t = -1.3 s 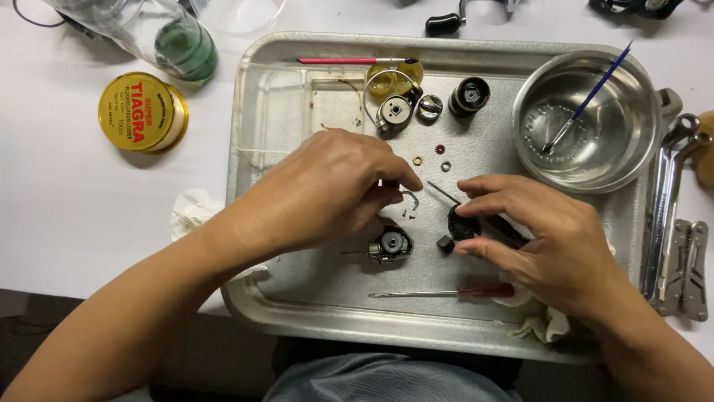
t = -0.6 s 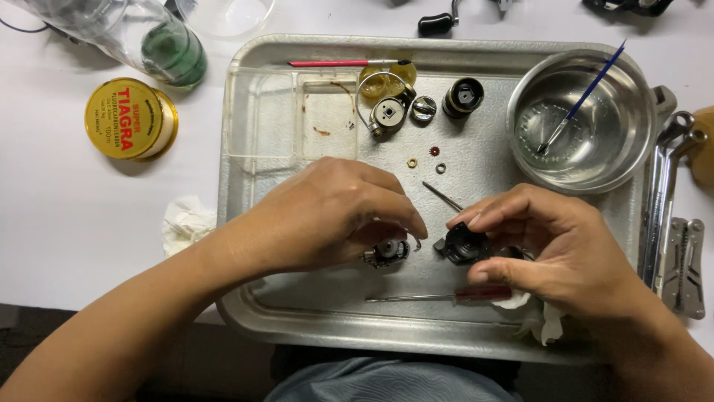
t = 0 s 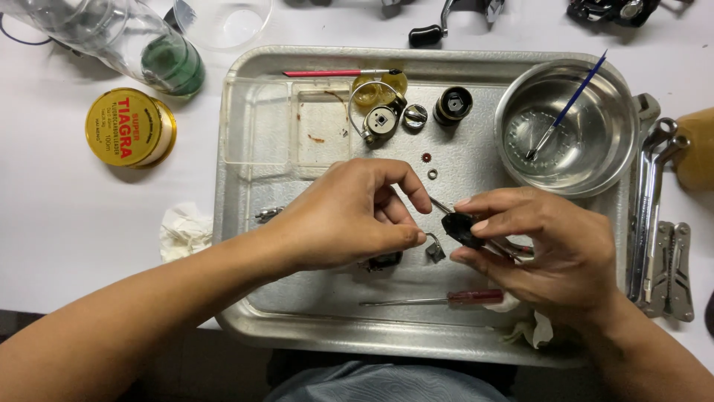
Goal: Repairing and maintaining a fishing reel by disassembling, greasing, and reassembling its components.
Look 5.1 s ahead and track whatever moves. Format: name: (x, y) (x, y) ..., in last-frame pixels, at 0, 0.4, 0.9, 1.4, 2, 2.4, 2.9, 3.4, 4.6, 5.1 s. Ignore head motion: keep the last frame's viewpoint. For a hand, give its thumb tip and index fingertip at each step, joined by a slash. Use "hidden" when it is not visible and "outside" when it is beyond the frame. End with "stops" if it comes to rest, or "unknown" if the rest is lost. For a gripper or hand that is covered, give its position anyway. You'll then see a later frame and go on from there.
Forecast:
black reel side cover: (462, 229) (466, 232) (480, 213) (494, 199) (503, 196) (507, 199) (484, 217) (485, 220) stops
small curved metal trim piece: (433, 238) (437, 246) (442, 256) (447, 266) (449, 249) (450, 238) (451, 223) (458, 224) (463, 214) (468, 211)
left hand: (426, 238)/(424, 219) (444, 247)/(444, 212) (462, 228)/(444, 207) (432, 230)/(446, 221) (465, 272)/(444, 272) (450, 243)/(450, 235) (450, 217)/(465, 200) (461, 219)/(454, 203) (457, 221)/(458, 211) (463, 219)/(457, 211)
right hand: (454, 261)/(483, 233) (462, 272)/(489, 231) (481, 247)/(504, 203) (487, 229)/(519, 189) (498, 227)/(534, 188) (500, 234)/(537, 191) (484, 254)/(513, 208) (486, 257)/(516, 213) stops

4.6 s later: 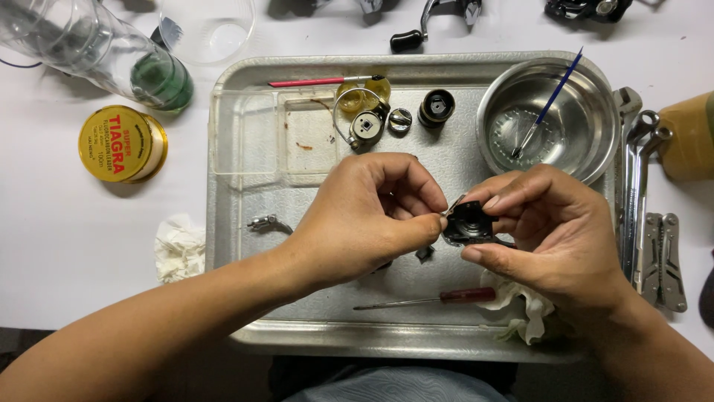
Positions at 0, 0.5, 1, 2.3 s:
black reel side cover: (470, 223) (473, 222) (478, 220) (477, 195)
small curved metal trim piece: (446, 217) (451, 213) (457, 212) (455, 187)
left hand: (441, 223)/(441, 214) (446, 222)/(439, 213) (454, 225)/(440, 214) (453, 204)/(450, 193)
right hand: (469, 261)/(497, 212) (473, 258)/(502, 214) (468, 251)/(501, 208) (472, 228)/(477, 173)

